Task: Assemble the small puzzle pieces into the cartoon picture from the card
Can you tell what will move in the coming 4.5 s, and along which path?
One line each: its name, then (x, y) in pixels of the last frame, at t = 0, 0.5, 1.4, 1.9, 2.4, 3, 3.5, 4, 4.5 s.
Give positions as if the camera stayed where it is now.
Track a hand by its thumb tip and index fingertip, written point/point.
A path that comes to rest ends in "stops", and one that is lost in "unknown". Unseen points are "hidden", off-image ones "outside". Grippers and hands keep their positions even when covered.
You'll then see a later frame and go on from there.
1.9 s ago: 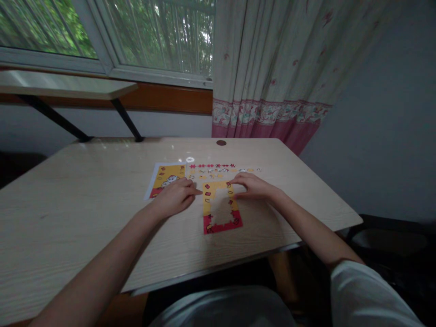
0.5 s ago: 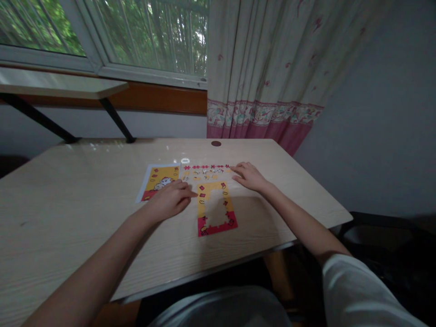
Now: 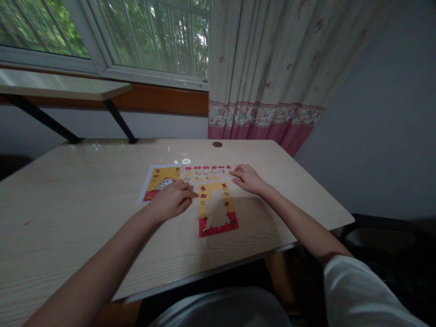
yellow puzzle piece: (188, 174) (187, 173) (188, 171) (190, 171) (205, 179) (212, 186) (212, 191) stops
left hand: (189, 198)/(198, 197) (180, 174)/(184, 174) (187, 173)/(187, 173) (188, 172)/(189, 172) (205, 182)/(204, 182) (206, 189)/(208, 186) (199, 195)/(207, 195) (204, 197)/(213, 194) (205, 199)/(214, 195)
right hand: (233, 180)/(229, 173) (236, 177)/(233, 171) (236, 177)/(232, 172) (236, 177)/(231, 172) (218, 186)/(216, 177) (216, 188)/(216, 183) (217, 193)/(217, 190) (218, 195)/(217, 189) (218, 195)/(216, 194)

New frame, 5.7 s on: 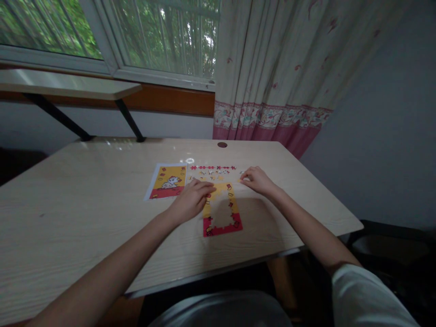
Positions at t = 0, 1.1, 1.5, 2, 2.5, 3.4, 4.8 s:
yellow puzzle piece: (240, 178) (222, 189) (219, 187) (222, 185) (226, 188) (223, 192) (222, 191)
left hand: (205, 195)/(217, 191) (214, 193)/(215, 194) (213, 189)/(212, 191) (215, 189)/(216, 188) (215, 195)/(217, 194) (219, 198)/(221, 195) (204, 198)/(207, 188)
right hand: (241, 181)/(241, 180) (224, 190)/(223, 188) (225, 187)/(225, 186) (228, 185)/(228, 185) (230, 190)/(230, 190) (229, 193)/(229, 194) (231, 196)/(226, 193)

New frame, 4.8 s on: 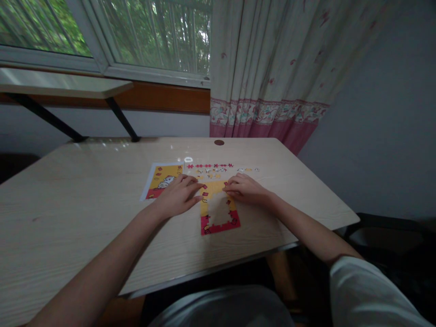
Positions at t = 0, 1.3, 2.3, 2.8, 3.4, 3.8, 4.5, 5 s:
yellow puzzle piece: (217, 176) (218, 176) (228, 178) (231, 178) (223, 182) (215, 186) stops
left hand: (202, 197)/(204, 187) (202, 197)/(205, 188) (202, 196)/(204, 188) (202, 197)/(204, 188) (210, 190)/(212, 189) (211, 184)/(211, 188) (211, 184)/(212, 188) (205, 181)/(207, 184)
right hand: (229, 194)/(224, 191) (225, 184)/(219, 176) (232, 180)/(228, 178) (232, 179)/(230, 177) (224, 180)/(227, 180) (217, 189)/(219, 188) (217, 192)/(216, 187) (218, 189)/(217, 184)

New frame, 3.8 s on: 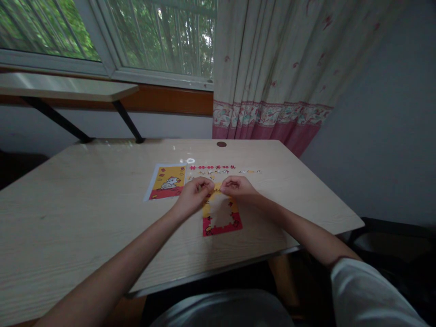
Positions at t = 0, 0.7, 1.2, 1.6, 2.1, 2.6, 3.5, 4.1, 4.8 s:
left hand: (214, 185)/(214, 190) (214, 185)/(214, 190) (208, 182)/(209, 185) (213, 187)/(213, 190) (212, 189)/(213, 192) (208, 199)/(216, 200) (208, 199)/(216, 199) (208, 199)/(216, 199) (185, 185)/(191, 182)
right hand: (219, 191)/(222, 190) (220, 193)/(218, 188) (221, 190)/(219, 186) (219, 191)/(220, 188) (222, 190)/(222, 189) (223, 197)/(223, 197) (224, 199)/(223, 197) (223, 197)/(223, 197) (240, 178)/(240, 179)

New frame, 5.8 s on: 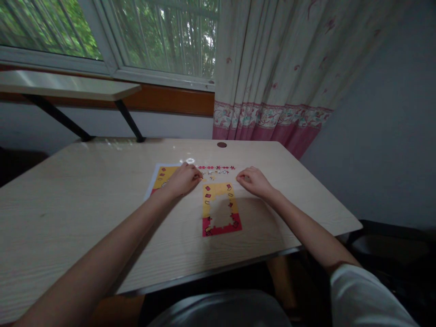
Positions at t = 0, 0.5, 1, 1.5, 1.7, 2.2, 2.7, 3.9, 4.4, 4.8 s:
yellow puzzle piece with dark mark: (202, 177) (203, 176) (218, 190) (219, 197) (218, 191) (219, 189) (223, 194) stops
left hand: (200, 178)/(201, 180) (202, 179)/(200, 181) (218, 190)/(215, 191) (215, 197)/(216, 198) (212, 194)/(213, 196) (212, 191)/(214, 193) (203, 194)/(208, 192) (206, 200)/(212, 195) (203, 203)/(204, 190) (201, 197)/(201, 187)
right hand: (239, 179)/(238, 180) (238, 179)/(236, 180) (220, 191)/(220, 191) (223, 199)/(222, 199) (222, 192)/(223, 193) (226, 189)/(226, 189) (226, 193)/(226, 194) (229, 201)/(225, 194) (231, 199)/(228, 186) (241, 180)/(239, 176)

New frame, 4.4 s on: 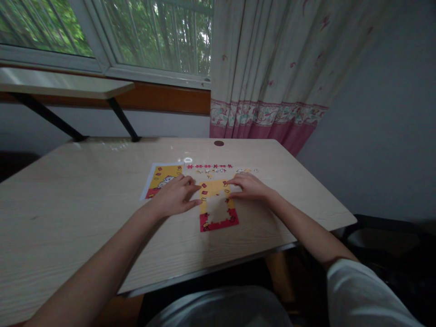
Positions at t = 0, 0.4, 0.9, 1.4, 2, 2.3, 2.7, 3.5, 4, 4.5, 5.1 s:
yellow puzzle piece: hidden (236, 177) (236, 177) (220, 182) (216, 190) (219, 184) (224, 191) stops
left hand: (201, 201)/(201, 189) (198, 196)/(198, 186) (197, 192)/(198, 187) (214, 189)/(214, 190) (214, 187)/(213, 191) (210, 188)/(212, 189) (194, 190)/(200, 190) (199, 193)/(205, 192) (215, 200)/(220, 193) (216, 201)/(220, 194) (207, 197)/(210, 186)
right hand: (229, 198)/(225, 185) (239, 178)/(236, 174) (237, 180)/(236, 178) (222, 184)/(220, 180) (218, 194)/(218, 188) (224, 188)/(224, 183) (226, 193)/(225, 190) (225, 195)/(223, 189) (224, 195)/(223, 192) (226, 196)/(224, 193) (230, 195)/(226, 186)

